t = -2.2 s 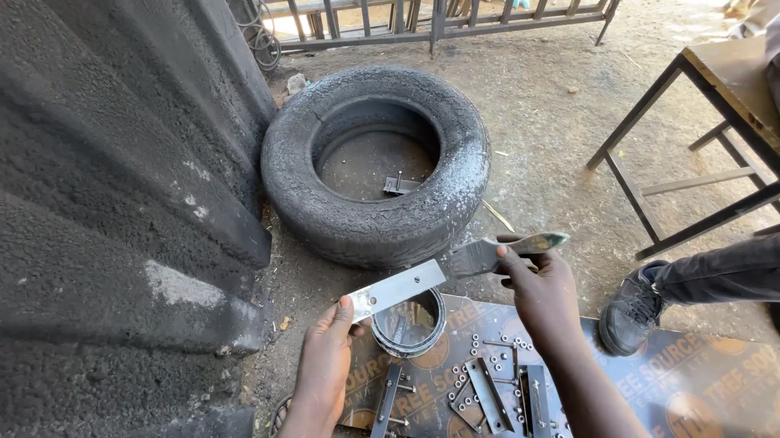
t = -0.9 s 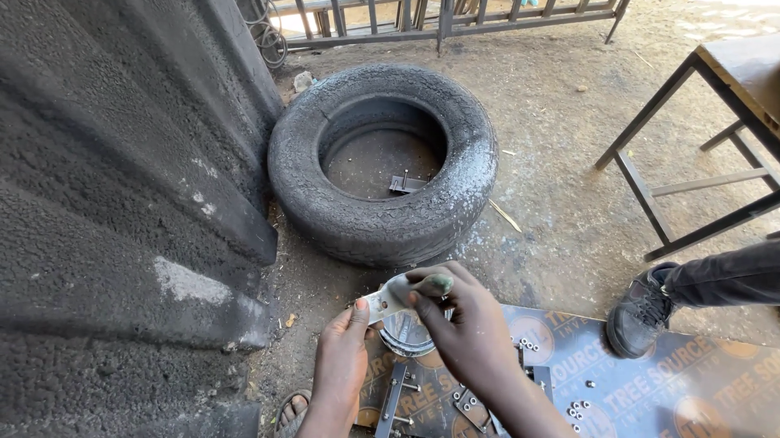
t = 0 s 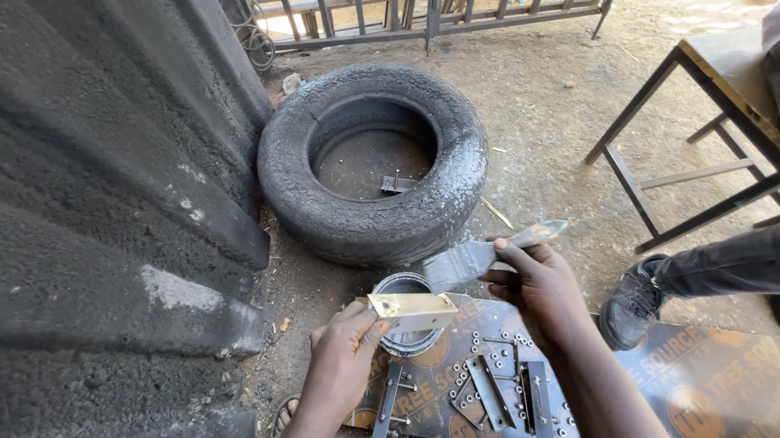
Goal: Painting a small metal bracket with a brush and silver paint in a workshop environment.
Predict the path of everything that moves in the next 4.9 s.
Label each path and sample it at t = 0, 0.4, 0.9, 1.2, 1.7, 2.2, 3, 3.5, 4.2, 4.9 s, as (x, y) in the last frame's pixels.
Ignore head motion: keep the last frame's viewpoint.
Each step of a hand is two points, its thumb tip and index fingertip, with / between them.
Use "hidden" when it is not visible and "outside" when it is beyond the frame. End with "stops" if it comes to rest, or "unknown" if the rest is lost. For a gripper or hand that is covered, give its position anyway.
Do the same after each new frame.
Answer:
silver angle bracket: (412, 311) (422, 312) (433, 331) (410, 325) (378, 297) (362, 286) (367, 293) (363, 287) (426, 304) (421, 299)
paintbrush with green-tipped handle: (490, 253) (487, 272) (441, 273) (489, 271) (449, 290) (397, 327) (448, 305) (430, 317) (471, 275) (477, 273)
left hand: (383, 322)/(386, 336) (391, 325)/(397, 337) (400, 335)/(395, 354) (379, 334)/(390, 348) (343, 317)/(352, 311) (327, 308)/(338, 310) (334, 312)/(339, 316) (331, 306)/(342, 312) (390, 312)/(405, 304) (380, 311)/(393, 311)
right hand: (500, 240)/(492, 244) (491, 262)/(492, 261) (441, 267)/(433, 263) (489, 263)/(485, 263) (447, 285)/(443, 282) (399, 305)/(399, 300) (443, 303)/(448, 313) (431, 320)/(424, 315) (492, 270)/(481, 266) (494, 266)/(485, 263)

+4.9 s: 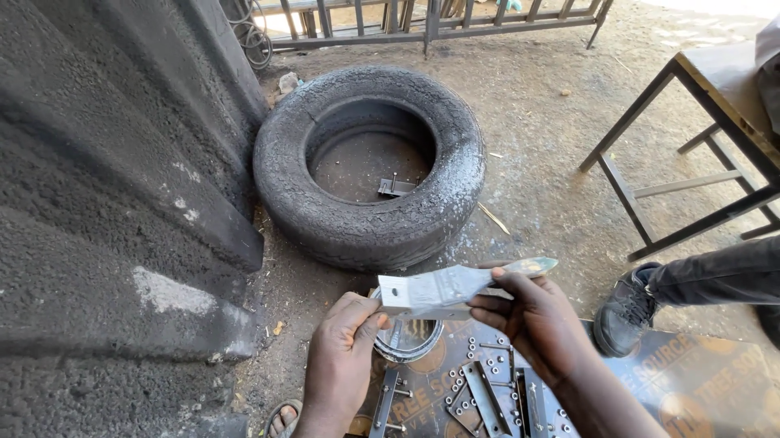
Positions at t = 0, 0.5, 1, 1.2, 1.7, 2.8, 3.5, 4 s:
silver angle bracket: (422, 305) (422, 314) (415, 307) (413, 306) (401, 299) stops
paintbrush with green-tipped handle: (478, 280) (461, 288) (511, 284) (519, 263) (509, 275) (525, 262) (526, 275) (518, 269)
left hand: (379, 318)/(393, 318) (388, 329)/(396, 324) (367, 322)/(385, 311) (364, 319)/(380, 313) (353, 314)/(368, 311) (342, 310)/(358, 306) (351, 315)/(368, 308) (348, 315)/(366, 304)
right hand: (494, 273)/(485, 270) (458, 289)/(445, 288) (523, 275)/(512, 271) (526, 257)/(516, 253) (522, 265)/(519, 265) (540, 254)/(524, 248) (533, 264)/(526, 266) (536, 256)/(529, 258)

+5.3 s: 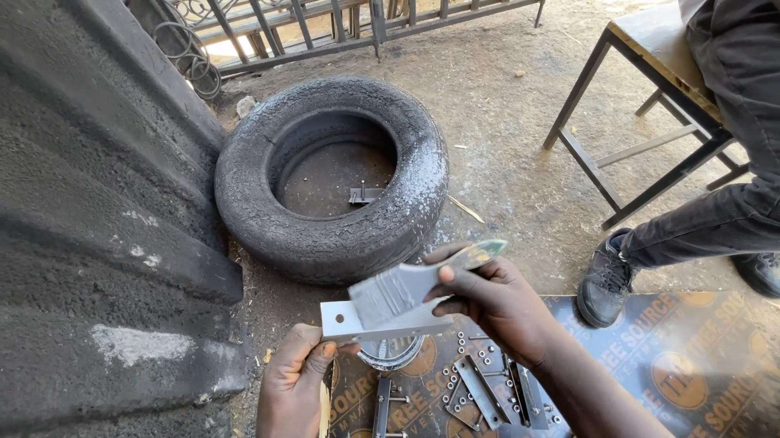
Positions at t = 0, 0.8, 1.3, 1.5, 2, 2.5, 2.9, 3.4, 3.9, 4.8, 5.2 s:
silver angle bracket: (380, 326) (346, 314) (364, 327) (371, 314) (365, 315) (360, 343) (349, 357) (350, 338) (369, 359) (338, 337) (311, 324)
paintbrush with green-tipped handle: (427, 277) (462, 260) (427, 285) (466, 261) (464, 261) (482, 246) (479, 248) (486, 247) (486, 249) (494, 244) (474, 258)
left hand: (329, 344)/(347, 332) (303, 341)/(316, 338) (327, 344)/(340, 331) (323, 340)/(335, 328) (317, 343)/(335, 333) (336, 360)/(350, 347) (341, 365)/(340, 390) (299, 362)/(312, 353) (340, 389)/(348, 383) (341, 370)/(344, 385) (309, 353)/(304, 385)
right hand: (442, 274)/(427, 263) (464, 255)/(458, 250) (434, 275)/(422, 275) (470, 253)/(466, 253) (467, 255)/(462, 251) (487, 242)/(479, 237) (484, 240)/(476, 237) (492, 238)/(482, 235) (493, 242)/(483, 240) (502, 237)/(492, 239) (481, 255)/(472, 250)

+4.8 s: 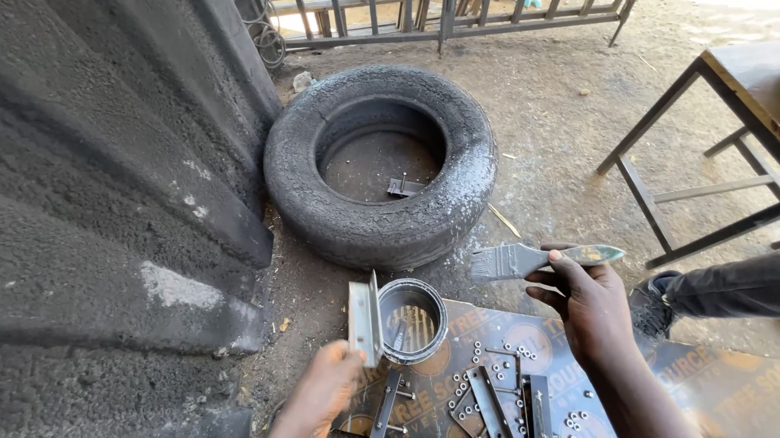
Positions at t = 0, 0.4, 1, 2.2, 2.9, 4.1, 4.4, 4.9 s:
silver angle bracket: (364, 320) (343, 302) (346, 286) (374, 290) (395, 297) (441, 331) (449, 342) (434, 339)
paintbrush with green-tipped handle: (544, 258) (518, 268) (420, 304) (444, 302) (513, 284) (493, 310) (531, 284) (472, 327)
left hand: (362, 353)/(363, 368) (336, 329)/(328, 359) (329, 319)/(331, 341) (351, 318)/(351, 335) (354, 326)/(363, 336) (407, 351)/(408, 361) (395, 357)/(405, 371) (394, 353)/(403, 364)
right hand: (553, 253)/(542, 253) (527, 267)/(517, 260) (421, 308)/(418, 305) (448, 299)/(440, 307) (530, 276)/(522, 279) (492, 296)/(488, 302) (525, 280)/(525, 282) (471, 320)/(465, 317)

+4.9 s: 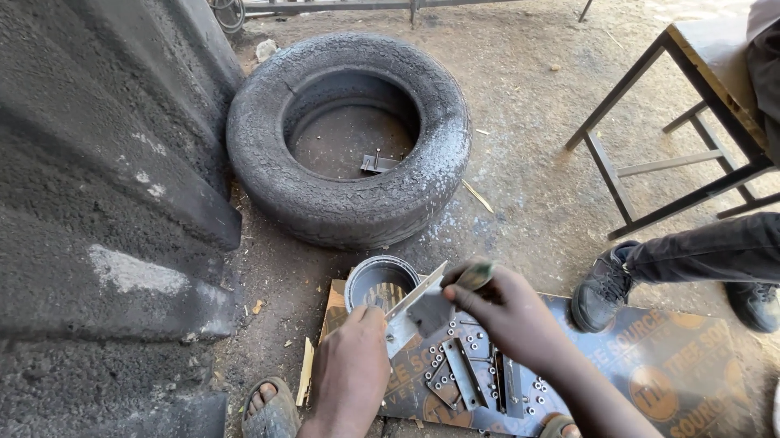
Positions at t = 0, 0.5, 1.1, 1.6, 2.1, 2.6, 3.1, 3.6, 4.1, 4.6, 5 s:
silver angle bracket: (411, 311) (427, 310) (419, 295) (409, 287) (396, 303) (402, 302) (403, 300) (404, 295) (400, 300) (425, 301) (437, 308)
paintbrush with green-tipped handle: (448, 297) (522, 249) (507, 244) (462, 284) (478, 273) (440, 311) (457, 291) (436, 308) (446, 301) (468, 287) (523, 256)
left hand: (372, 327)/(381, 337) (380, 327)/(386, 337) (372, 331)/(380, 332) (371, 324)/(377, 326) (378, 329)/(396, 356) (385, 332)/(385, 349) (381, 330)/(384, 351) (383, 327)/(386, 345) (379, 326)/(381, 344) (390, 328)/(390, 338) (395, 327)/(393, 339)
right hand: (448, 290)/(442, 288) (524, 238)/(520, 244) (505, 239)/(502, 240) (463, 278)/(454, 274) (477, 265)/(481, 266) (437, 298)/(451, 311) (451, 282)/(461, 294) (431, 302)/(442, 312) (443, 292)/(452, 303) (467, 277)/(464, 282) (515, 256)/(520, 259)

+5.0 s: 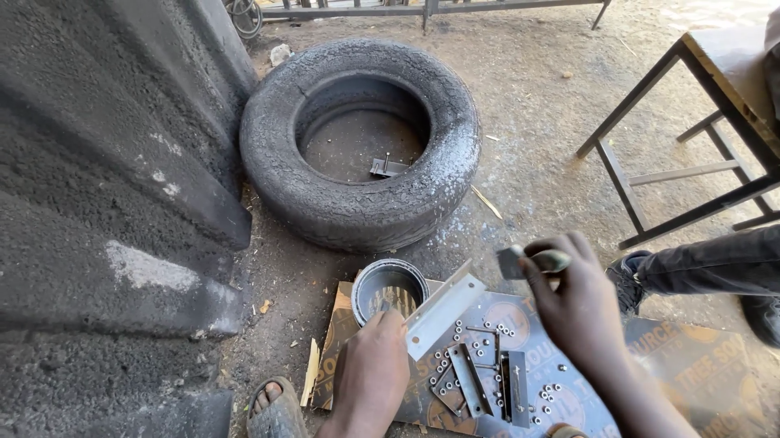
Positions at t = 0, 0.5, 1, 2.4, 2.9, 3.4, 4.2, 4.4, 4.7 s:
silver angle bracket: (444, 311) (420, 296) (433, 295) (380, 289) (357, 272) (355, 262) (393, 277) (405, 293) (419, 304)
paintbrush with green-tipped handle: (531, 262) (472, 298) (474, 288) (508, 270) (403, 280) (415, 279) (542, 254) (513, 270) (477, 294)
left hand: (401, 330)/(399, 341) (384, 322)/(384, 335) (396, 327)/(396, 336) (349, 309)/(349, 322) (330, 293)/(335, 309) (329, 286)/(334, 301) (348, 291)/(350, 311) (365, 297)/(369, 320) (374, 299)/(370, 327)
right hand: (523, 262)/(528, 265) (473, 293)/(469, 290) (480, 281)/(481, 275) (510, 273)/(505, 260) (397, 292)/(400, 288) (410, 289)/(418, 289) (565, 263)/(558, 248) (522, 282)/(519, 265) (481, 304)/(475, 285)

